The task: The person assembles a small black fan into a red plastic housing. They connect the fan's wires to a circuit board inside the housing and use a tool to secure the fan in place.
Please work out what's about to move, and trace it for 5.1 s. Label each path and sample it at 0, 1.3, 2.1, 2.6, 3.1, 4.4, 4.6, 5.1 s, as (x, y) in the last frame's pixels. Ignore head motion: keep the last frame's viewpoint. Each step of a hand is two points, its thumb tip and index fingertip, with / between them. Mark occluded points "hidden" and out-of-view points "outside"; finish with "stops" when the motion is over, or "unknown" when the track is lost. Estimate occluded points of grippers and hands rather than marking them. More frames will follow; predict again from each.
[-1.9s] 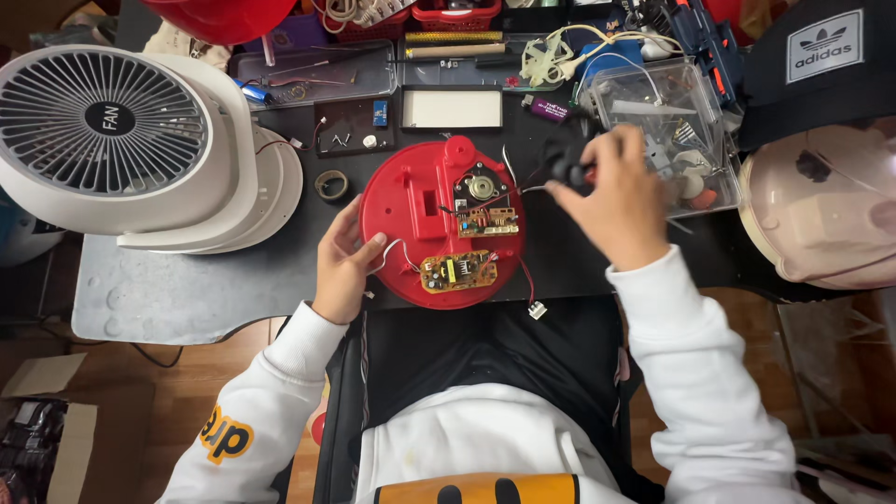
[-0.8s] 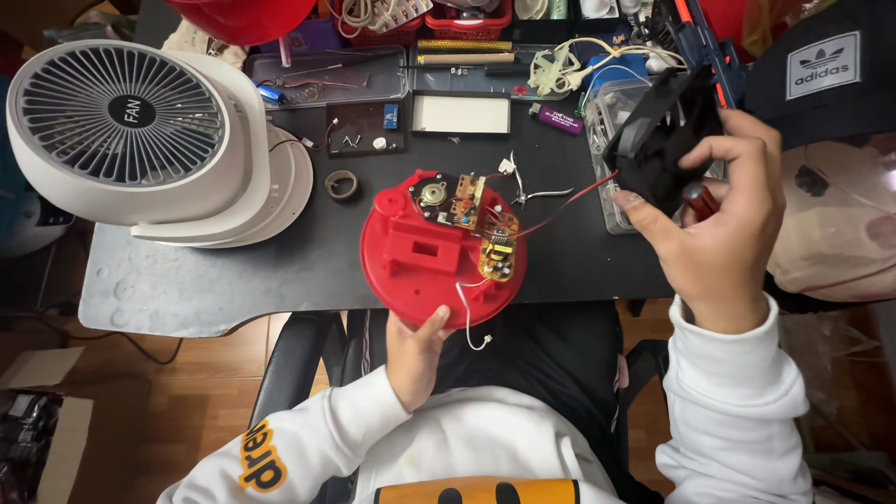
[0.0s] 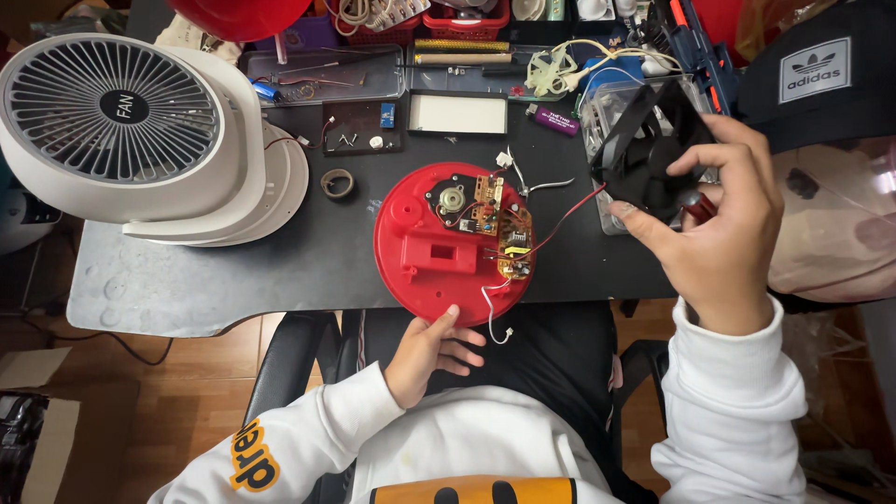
small black square fan: (652, 151) (672, 146) (678, 147) (675, 142) (664, 140) (797, 98) (802, 119) (660, 130)
red-handled screwdriver: (696, 209) (712, 210) (715, 211) (710, 204) (698, 196) (801, 194) (830, 217) (691, 179)
left hand: (455, 303)/(474, 323) (393, 297)/(404, 325) (394, 296)/(405, 326) (430, 320)/(423, 309) (446, 347)/(426, 303) (411, 313)/(418, 304) (416, 313)/(421, 300) (381, 290)/(388, 273)
right hand: (613, 201)/(677, 171) (624, 188)/(696, 168) (629, 188)/(702, 168) (629, 184)/(697, 165) (617, 181)/(686, 160) (708, 144)/(834, 118) (721, 172)/(843, 138) (623, 173)/(677, 130)

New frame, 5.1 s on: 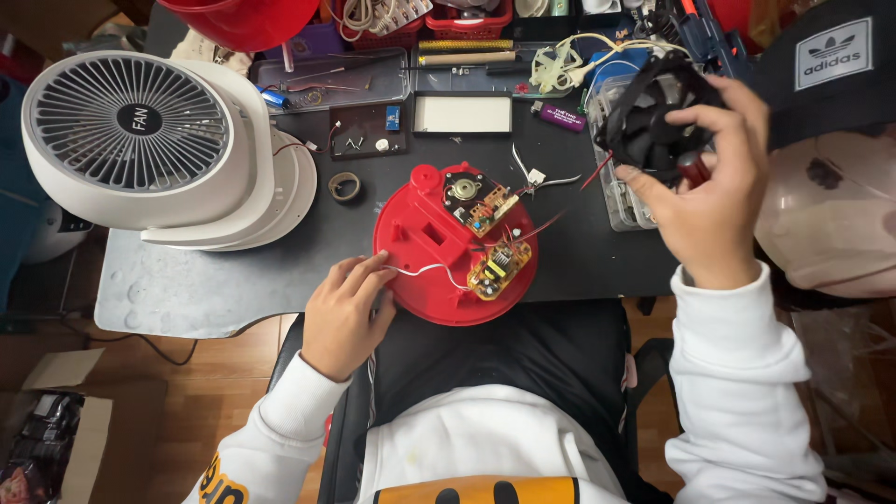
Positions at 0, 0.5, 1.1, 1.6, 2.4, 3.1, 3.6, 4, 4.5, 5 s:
round red base with circuit boards: (455, 246) (455, 244) (468, 242) (444, 241) (451, 306) stops
small black square fan: (659, 120) (711, 104) (557, 131) (540, 140) (584, 87) (702, 114) (691, 122) (676, 139) (676, 133) (670, 129)
red bowl-shaped plastic housing: (241, 21) (241, 21) (241, 21) (241, 21) (241, 21) outside outside (389, 3) (441, 121) (441, 128)
red-handled screwdriver: (693, 169) (742, 165) (579, 141) (555, 154) (620, 120) (757, 183) (746, 183) (736, 193) (729, 192) (723, 182)
left hand: (386, 289)/(392, 272) (377, 281)/(382, 262) (404, 308)/(405, 307) (408, 319)/(414, 304) (334, 187)/(329, 163) (278, 36)/outside outside (275, 127)/(320, 138) (329, 224)/(354, 234) (332, 231)/(362, 243)
right hand: (623, 165)/(676, 120) (658, 145)/(734, 105) (545, 161)/(570, 124) (541, 167)/(551, 142) (567, 131)/(611, 94) (646, 176)/(754, 120) (641, 180)/(739, 126) (634, 199)/(719, 133) (629, 193)/(715, 132) (628, 184)/(704, 129)

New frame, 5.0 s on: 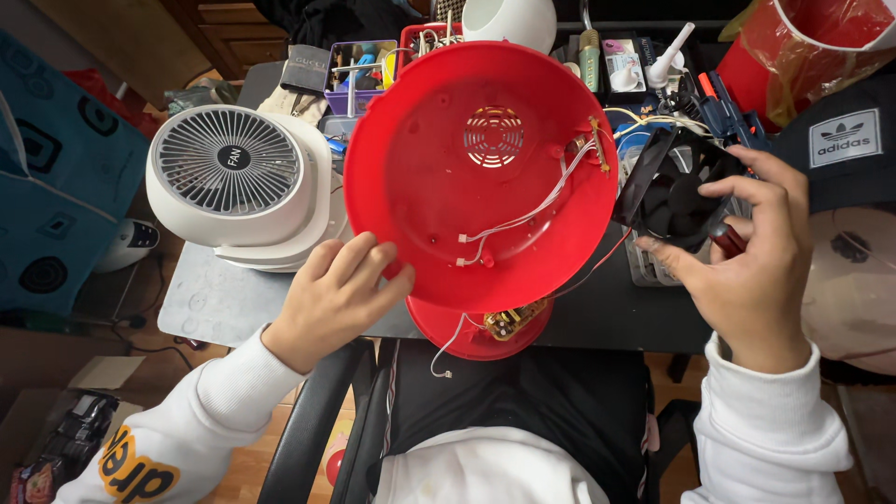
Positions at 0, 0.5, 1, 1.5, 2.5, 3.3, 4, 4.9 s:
small black square fan: (679, 190) (675, 189) (664, 189) (665, 188) (646, 208) (670, 179) (650, 184) (647, 186)
red bowl-shaped plastic housing: (480, 176) (476, 178) (466, 178) (418, 156) (431, 151) (357, 140) (368, 149) (371, 149)
red-handled screwdriver: (728, 239) (722, 239) (715, 237) (710, 233) (699, 256) (718, 223) (696, 224) (693, 228)
left hand: (380, 255)/(403, 268) (379, 268)/(405, 279) (375, 268)/(402, 278) (327, 258)/(368, 261) (361, 256)/(402, 256) (317, 262)/(360, 242) (312, 273)/(364, 249) (317, 279)/(369, 248)
right hand: (642, 236)/(709, 193) (638, 236)/(704, 190) (633, 233)/(695, 189) (631, 232)/(693, 187) (624, 239)/(698, 185) (642, 222)/(708, 156) (622, 226)/(681, 159) (619, 226)/(677, 160)

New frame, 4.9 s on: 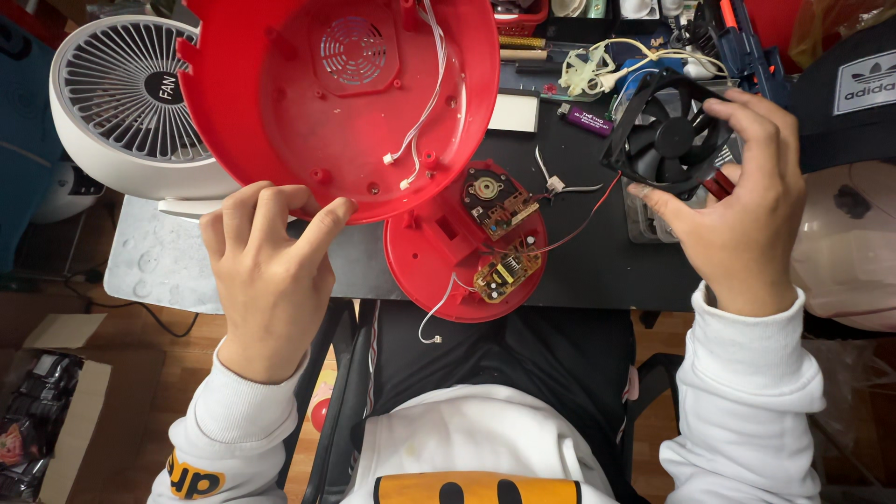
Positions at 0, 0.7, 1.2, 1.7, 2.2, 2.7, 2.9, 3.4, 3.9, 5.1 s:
small black square fan: (669, 136) (671, 141) (666, 157) (668, 160) (615, 193) (611, 178) (609, 177) (592, 180) (607, 166) (721, 171)
red bowl-shaped plastic housing: (340, 81) (370, 80) (439, 93) (450, 104) (525, 125) (611, 212) (609, 211) (602, 213) (609, 219) (571, 131)
red-handled screwdriver: (718, 186) (723, 191) (723, 212) (724, 216) (674, 247) (641, 228) (630, 222) (616, 215) (630, 207) (740, 256)
left hand: (284, 244)/(343, 208) (329, 223)/(375, 207) (359, 232)/(424, 221) (370, 234)/(439, 224) (467, 249)/(502, 251) (497, 297)/(515, 297) (494, 301)/(515, 300) (495, 308)/(511, 304) (502, 322)/(515, 320) (470, 240)/(473, 254)
right hand: (630, 183)/(712, 104) (629, 186)/(717, 112) (624, 205)/(713, 128) (624, 214)/(718, 134) (581, 240)/(656, 174) (585, 221)/(642, 163) (578, 219)/(641, 154) (572, 233)/(637, 136) (580, 213)/(644, 142) (637, 203)/(777, 162)

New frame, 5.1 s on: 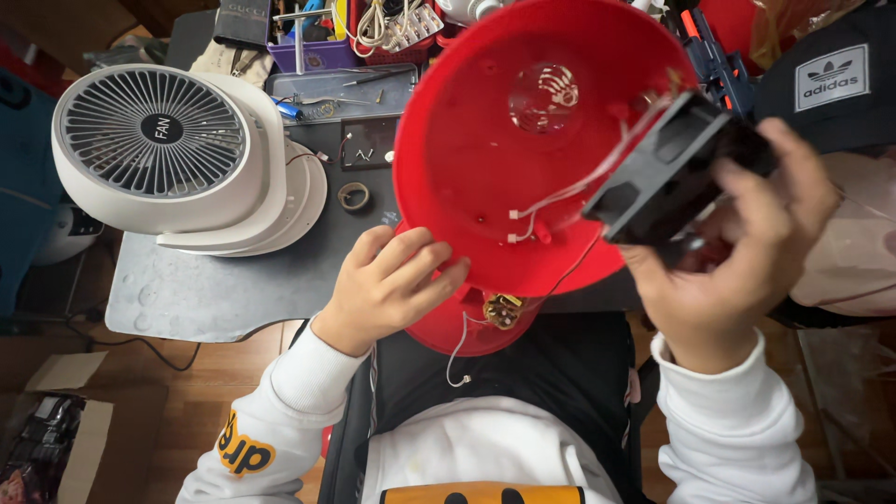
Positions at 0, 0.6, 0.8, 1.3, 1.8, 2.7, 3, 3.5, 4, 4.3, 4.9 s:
small black square fan: (679, 175) (755, 128) (757, 115) (754, 114) (753, 120) (739, 116) (710, 120) (720, 125) (706, 124) (701, 123) (674, 147)
red bowl-shaped plastic housing: (543, 146) (397, 107) (336, 132) (280, 261) (273, 311) (344, 272) (353, 259) stops
red-handled screwdriver: (704, 253) (777, 218) (780, 205) (775, 202) (772, 204) (763, 198) (745, 198) (761, 189) (746, 193) (741, 194) (721, 184)
left hand: (455, 255)/(458, 268) (362, 233)/(400, 231) (300, 270)/(359, 254) (292, 375)/(316, 363) (290, 407)/(299, 396) (348, 361)/(372, 356) (344, 352)/(374, 344) (357, 316)/(350, 318) (401, 307)/(386, 310) (394, 310)/(395, 314) (380, 297)/(373, 287)
right hand: (607, 210)/(726, 164) (664, 169)/(802, 125) (669, 161)/(803, 109) (669, 163)/(798, 106) (667, 167)/(791, 114) (661, 157)/(772, 111) (651, 167)/(747, 116) (677, 166)/(743, 206) (657, 165)/(742, 113) (655, 164)/(744, 111) (659, 189)/(701, 127)

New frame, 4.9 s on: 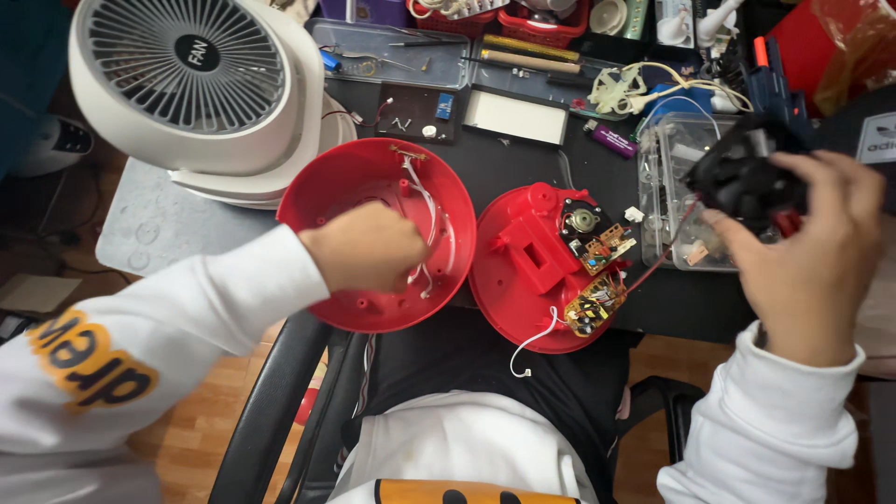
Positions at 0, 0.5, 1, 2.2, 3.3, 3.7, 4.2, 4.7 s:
small black square fan: (749, 175) (625, 147) (634, 166) (703, 182) stops
red-handled screwdriver: (788, 223) (643, 155) (653, 170) (718, 216) (750, 205) (740, 187) (688, 189) (686, 189)
left hand: (400, 274)/(394, 262) (514, 204)/(521, 195) (540, 187)/(542, 186) (576, 206)/(591, 215) (588, 207)/(589, 212) (590, 188)/(603, 195) (580, 232)/(584, 212) (581, 220)/(583, 212)
right hand: (717, 215)/(782, 159) (605, 182)/(624, 131) (622, 205)/(628, 158) (678, 201)/(679, 178) (732, 213)/(711, 189) (748, 188)/(748, 169) (696, 189)/(692, 170) (696, 187)/(690, 168)

